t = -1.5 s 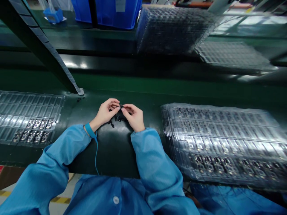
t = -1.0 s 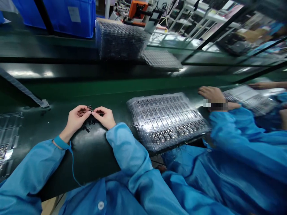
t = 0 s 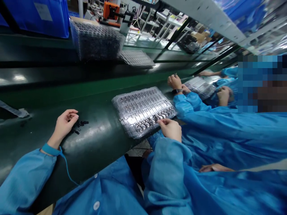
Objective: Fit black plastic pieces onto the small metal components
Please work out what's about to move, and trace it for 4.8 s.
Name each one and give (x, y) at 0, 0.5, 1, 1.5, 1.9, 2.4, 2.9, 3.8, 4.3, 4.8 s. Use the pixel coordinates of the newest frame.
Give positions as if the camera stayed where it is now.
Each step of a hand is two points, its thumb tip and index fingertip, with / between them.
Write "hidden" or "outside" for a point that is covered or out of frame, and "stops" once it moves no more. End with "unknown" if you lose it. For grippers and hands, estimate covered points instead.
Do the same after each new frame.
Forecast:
small metal component: (158, 120) (155, 122) (153, 122) (151, 119) (151, 119) (151, 119) hidden hidden hidden hidden
small black plastic piece: hidden hidden hidden hidden (86, 123) (86, 124) (88, 109) hidden hidden hidden
left hand: (78, 116)/(77, 112) (79, 117)/(78, 113) (79, 117)/(79, 113) (70, 112)/(71, 113) (69, 111)/(70, 112) (72, 111)/(73, 112) (81, 108)/(81, 109) unknown
right hand: (158, 121)/(159, 123) (157, 122)/(158, 123) (156, 124)/(156, 123) (110, 131)/(108, 127) (87, 123)/(86, 120) (89, 124)/(88, 125) (87, 108)/(87, 108) (87, 113)/(85, 111) (91, 110)/(87, 106) (92, 110)/(86, 106)

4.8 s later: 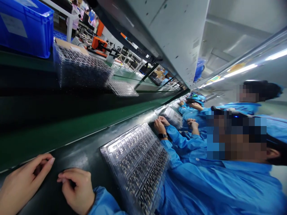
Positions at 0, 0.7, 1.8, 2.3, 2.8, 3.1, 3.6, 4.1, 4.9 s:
small black plastic piece: hidden hidden (68, 151) (71, 153) (70, 170) (71, 165) (72, 167) (60, 183) (37, 214)
right hand: (64, 179)/(54, 176) (66, 172)/(64, 167) (96, 149)/(76, 149) (100, 148)/(78, 146) (97, 150)/(73, 149) (97, 148)/(74, 147) (100, 149)/(79, 145) (79, 167)/(70, 158) outside/(39, 214)

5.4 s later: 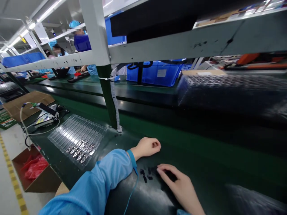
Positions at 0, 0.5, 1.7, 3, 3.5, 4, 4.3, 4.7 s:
right hand: (158, 168)/(159, 168) (178, 163)/(181, 162) (173, 163)/(171, 163) (148, 175)/(148, 172) (162, 168)/(161, 163) (171, 166)/(171, 163) (173, 165)/(171, 161) (171, 166)/(173, 165)

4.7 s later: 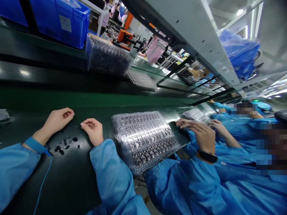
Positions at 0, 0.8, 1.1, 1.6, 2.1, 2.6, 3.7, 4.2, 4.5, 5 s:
small black plastic piece: hidden hidden hidden hidden hidden (89, 118) (66, 114) hidden hidden hidden
right hand: (81, 124)/(84, 123) (81, 125)/(81, 122) (81, 124)/(81, 122) (81, 125)/(81, 123) (85, 121)/(88, 118) (89, 119)/(92, 116) (63, 115)/(69, 110) (77, 125)/(82, 121) (83, 129)/(84, 126) (74, 140)/(75, 138)

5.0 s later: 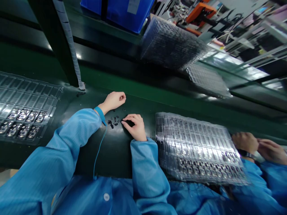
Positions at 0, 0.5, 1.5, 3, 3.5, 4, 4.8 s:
right hand: (123, 121)/(123, 120) (143, 114)/(146, 110) (149, 108)/(150, 106) (148, 110)/(146, 107) (146, 109)/(144, 106) stops

